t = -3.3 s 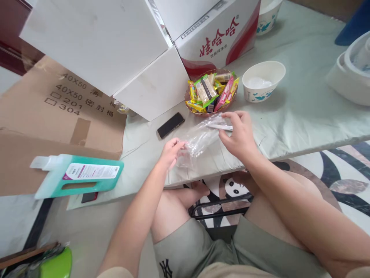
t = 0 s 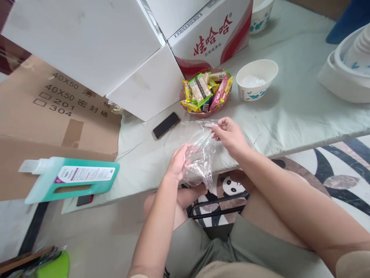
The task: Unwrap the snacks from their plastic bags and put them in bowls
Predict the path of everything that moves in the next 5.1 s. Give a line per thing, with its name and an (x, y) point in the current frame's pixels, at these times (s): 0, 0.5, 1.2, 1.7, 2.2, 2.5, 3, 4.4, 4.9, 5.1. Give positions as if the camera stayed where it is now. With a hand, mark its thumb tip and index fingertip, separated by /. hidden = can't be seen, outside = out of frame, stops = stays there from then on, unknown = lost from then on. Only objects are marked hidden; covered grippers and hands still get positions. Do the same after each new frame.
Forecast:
empty clear plastic bag: (200, 153) (195, 150) (193, 147) (199, 124) (201, 129) (200, 135) (199, 141) hidden (265, 81) (265, 81)
left hand: (188, 142)/(195, 145) (185, 140)/(188, 144) (177, 146)/(178, 147) (182, 118)/(177, 121) (185, 124)/(188, 119) (191, 133)/(191, 129) (182, 131)/(182, 135) unknown
right hand: (210, 126)/(218, 126) (196, 145)/(200, 145) (207, 136)/(212, 139) (218, 116)/(220, 113) (207, 129)/(212, 129) (209, 138)/(205, 134) (213, 129)/(211, 140) (239, 102)/(236, 104) (248, 95)/(247, 82) (245, 97)/(245, 85)

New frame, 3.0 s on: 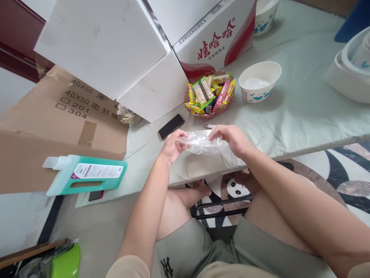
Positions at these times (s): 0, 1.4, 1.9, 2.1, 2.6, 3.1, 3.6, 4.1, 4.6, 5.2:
empty clear plastic bag: (201, 142) hidden (268, 82) (268, 82) (268, 82) (268, 82) (268, 82) (268, 82) (268, 82) (301, 11)
reddish bowl of colorful snacks: (209, 95) (209, 95) (209, 95) (208, 93) (215, 88) (244, 58) (286, 22) outside outside outside
white paper bowl with teal print: (260, 81) (260, 81) (260, 81) (260, 81) (260, 81) (260, 81) (260, 81) (260, 81) (260, 81) (296, 20)
right hand: (215, 131)/(212, 141) (241, 103)/(238, 106) (250, 97)/(250, 84) (248, 99)/(247, 87) (265, 93)/(262, 94) (272, 90)/(268, 92) (272, 90)/(266, 92) (278, 87)/(270, 89) (276, 90)/(270, 85) (268, 95)/(263, 94)

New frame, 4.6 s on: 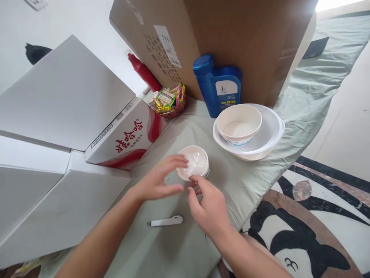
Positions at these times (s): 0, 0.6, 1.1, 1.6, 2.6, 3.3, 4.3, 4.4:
empty clear plastic bag: (195, 162) (186, 111) hidden hidden hidden hidden hidden hidden
white paper bowl with teal print: (194, 163) (187, 115) (184, 104) (187, 109) stops
white paper bowl with teal print: (239, 123) (239, 123) (239, 123) (239, 123) (239, 104) (157, 166) (176, 167) (176, 167)
left hand: (185, 174)/(188, 163) (196, 128)/(195, 117) (190, 118)/(185, 104) (219, 134)/(223, 128) (227, 123)/(229, 127) (150, 182)/(153, 180) outside outside
right hand: (194, 189)/(188, 181) (190, 196)/(187, 192) (188, 202)/(183, 197) (169, 218)/(167, 214) (159, 231)/(158, 231) (154, 243)/(153, 245) outside outside

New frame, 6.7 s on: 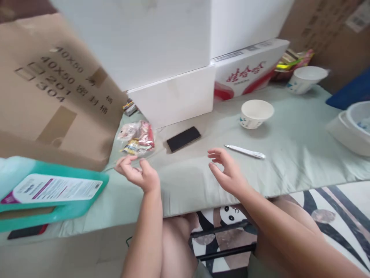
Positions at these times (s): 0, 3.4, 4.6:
white plastic bowl: (354, 124) outside (241, 137)
left hand: (143, 161)/(138, 160) outside (326, 135)/(333, 129)
right hand: (211, 164)/(208, 154) (283, 125)/(277, 130) unknown

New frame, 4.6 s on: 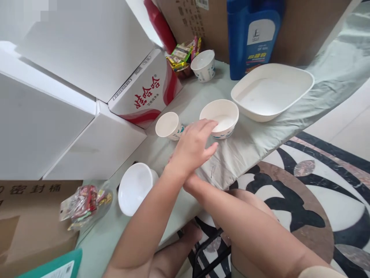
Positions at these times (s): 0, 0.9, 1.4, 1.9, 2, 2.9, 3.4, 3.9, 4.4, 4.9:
white utility knife: hidden hidden (172, 170) (199, 151) (198, 151) (206, 160) stops
white paper bowl with teal print: (169, 126) (169, 126) (169, 126) (169, 126) (169, 126) (176, 121) (169, 156) (173, 147) stops
white plastic bowl: (136, 188) (136, 188) (137, 190) (150, 150) (150, 152) (141, 163) stops
clear bag of red snacks: (86, 200) (86, 200) (86, 200) (86, 200) (86, 200) (86, 200) (86, 200) (86, 200) (86, 197) (133, 196)
left hand: (210, 141)/(215, 131) (212, 118)/(218, 110) (148, 209)/(155, 203) (154, 172)/(159, 161) (154, 177)/(156, 167) (127, 217)/(119, 231) (117, 222)/(108, 238) (96, 227)/(98, 239) (93, 228)/(97, 238) (121, 215)/(136, 194)

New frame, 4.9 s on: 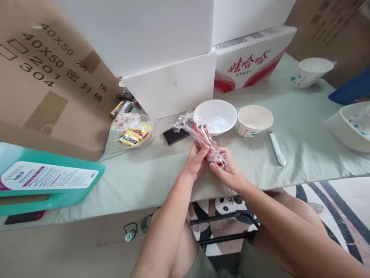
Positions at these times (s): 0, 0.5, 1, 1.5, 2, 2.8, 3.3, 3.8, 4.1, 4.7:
white utility knife: (277, 148) (277, 148) (277, 148) (277, 148) (277, 148) (277, 148) (277, 148) (287, 139) (228, 162) (211, 156)
clear bag of red snacks: (203, 140) (202, 147) (208, 154) (219, 167) (219, 155) (208, 145) (215, 150) (203, 149) (203, 146) (199, 144)
left hand: (210, 146)/(207, 139) (212, 155)/(206, 146) (213, 175)/(212, 151) (221, 183)/(216, 148) (220, 158)/(216, 145) (210, 148)/(205, 148) (219, 170)/(219, 158) (208, 157)/(198, 145) (214, 162)/(206, 151) (207, 163)/(203, 153)
right hand: (210, 164)/(213, 155) (207, 162)/(211, 165) (223, 147)/(227, 141) (222, 154)/(217, 143) (224, 149)/(218, 148) (213, 166)/(209, 158) (241, 152)/(238, 152) (284, 143)/(284, 146) (230, 165)/(230, 169) (214, 162)/(210, 155)

